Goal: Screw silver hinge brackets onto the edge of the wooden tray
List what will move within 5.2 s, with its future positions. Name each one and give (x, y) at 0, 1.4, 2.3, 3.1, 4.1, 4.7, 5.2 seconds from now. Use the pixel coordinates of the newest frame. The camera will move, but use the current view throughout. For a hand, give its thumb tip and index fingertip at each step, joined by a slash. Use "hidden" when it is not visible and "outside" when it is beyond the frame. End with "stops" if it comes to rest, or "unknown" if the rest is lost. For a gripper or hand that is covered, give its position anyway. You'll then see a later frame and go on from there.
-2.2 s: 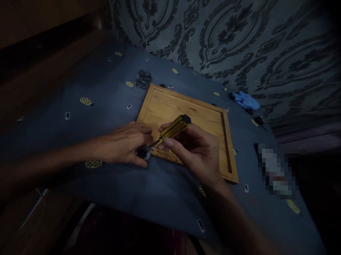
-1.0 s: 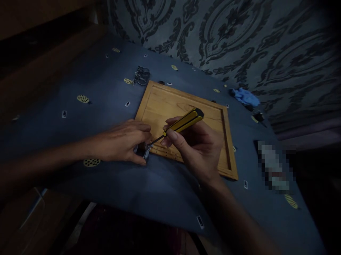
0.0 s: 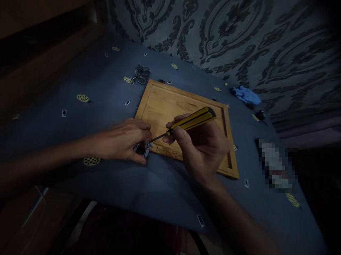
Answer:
yellow and black screwdriver: (186, 123) (180, 131) (182, 129) (181, 130) (162, 121) (152, 114) (173, 118)
right hand: (168, 126)/(172, 123) (156, 134)/(167, 131) (162, 132)/(168, 130) (161, 133)/(167, 131) (147, 130)/(150, 129) (139, 123)/(145, 126) (158, 123)/(166, 130)

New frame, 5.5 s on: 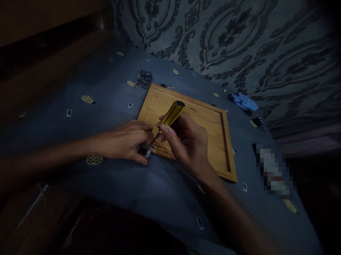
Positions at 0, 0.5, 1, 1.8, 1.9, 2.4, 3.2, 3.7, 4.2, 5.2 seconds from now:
yellow and black screwdriver: (169, 118) (171, 122) (176, 121) (178, 124) (174, 125) (169, 125) (181, 128) (179, 130) (172, 129) (181, 129)
right hand: (157, 124)/(163, 131) (152, 128)/(164, 126) (160, 124)/(171, 129) (160, 129)/(171, 132) (154, 132)/(167, 133) (148, 134)/(159, 136) (158, 132)/(172, 136) (155, 134)/(168, 137) (153, 139)/(165, 143) (158, 132)/(168, 135)

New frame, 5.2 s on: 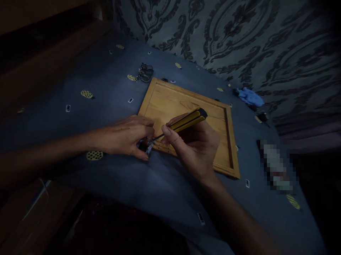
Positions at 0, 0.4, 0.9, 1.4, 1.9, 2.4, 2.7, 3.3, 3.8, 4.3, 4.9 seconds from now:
yellow and black screwdriver: (183, 123) (175, 122) (193, 124) (186, 122) (180, 124) (181, 124) (195, 122) (183, 125) (179, 124) (186, 124) (179, 124)
right hand: (160, 127)/(170, 130) (155, 133)/(159, 125) (166, 124)/(178, 132) (165, 126)/(176, 131) (158, 129)/(165, 124) (162, 125)/(172, 135) (172, 122)/(180, 128) (161, 128)/(170, 133) (157, 131)/(165, 135) (165, 127)/(172, 130) (159, 129)/(165, 131)

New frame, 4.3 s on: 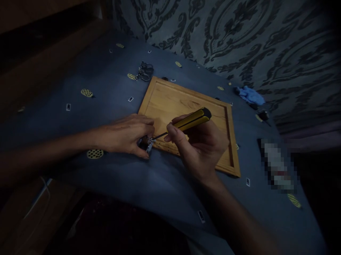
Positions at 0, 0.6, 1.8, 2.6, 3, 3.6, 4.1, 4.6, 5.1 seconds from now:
yellow and black screwdriver: (186, 123) (179, 122) (184, 122) (180, 125) (199, 125) (184, 126) (182, 127) (193, 125) (185, 127)
right hand: (165, 125)/(172, 128) (159, 128)/(166, 129) (166, 126)/(178, 134) (158, 130)/(167, 134) (175, 126)/(180, 125) (165, 129)/(173, 133) (158, 130)/(173, 136) (171, 123)/(184, 133) (162, 129)/(175, 136)

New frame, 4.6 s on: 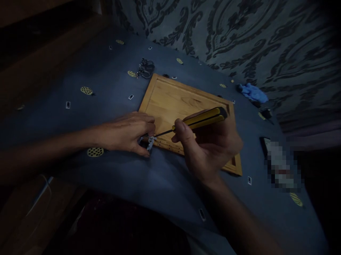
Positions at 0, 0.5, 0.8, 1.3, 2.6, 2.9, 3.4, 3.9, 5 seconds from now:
yellow and black screwdriver: (195, 122) (187, 124) (182, 123) (184, 124) (182, 124) (192, 121) (188, 121) (184, 123) (199, 120)
right hand: (172, 120)/(186, 130) (163, 126)/(176, 134) (160, 130)/(165, 125) (159, 129)/(169, 133) (160, 131)/(162, 131) (166, 122)/(177, 127) (167, 124)/(171, 125) (160, 127)/(170, 131) (170, 119)/(179, 124)

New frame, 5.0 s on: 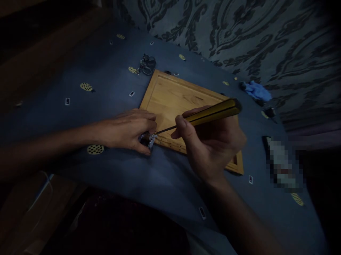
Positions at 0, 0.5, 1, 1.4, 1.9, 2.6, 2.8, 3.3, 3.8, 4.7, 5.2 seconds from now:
yellow and black screwdriver: (202, 117) (188, 119) (183, 120) (185, 119) (184, 120) (190, 118) (188, 119) (186, 122) (191, 125) (191, 122) (188, 125)
right hand: (172, 116)/(181, 121) (162, 123)/(171, 128) (160, 127)/(161, 121) (157, 125)/(169, 132) (159, 124)/(170, 132) (165, 122)/(173, 130) (161, 123)/(172, 130) (157, 126)/(169, 132) (164, 127)/(164, 122) (167, 122)/(168, 128) (164, 134)/(163, 133)

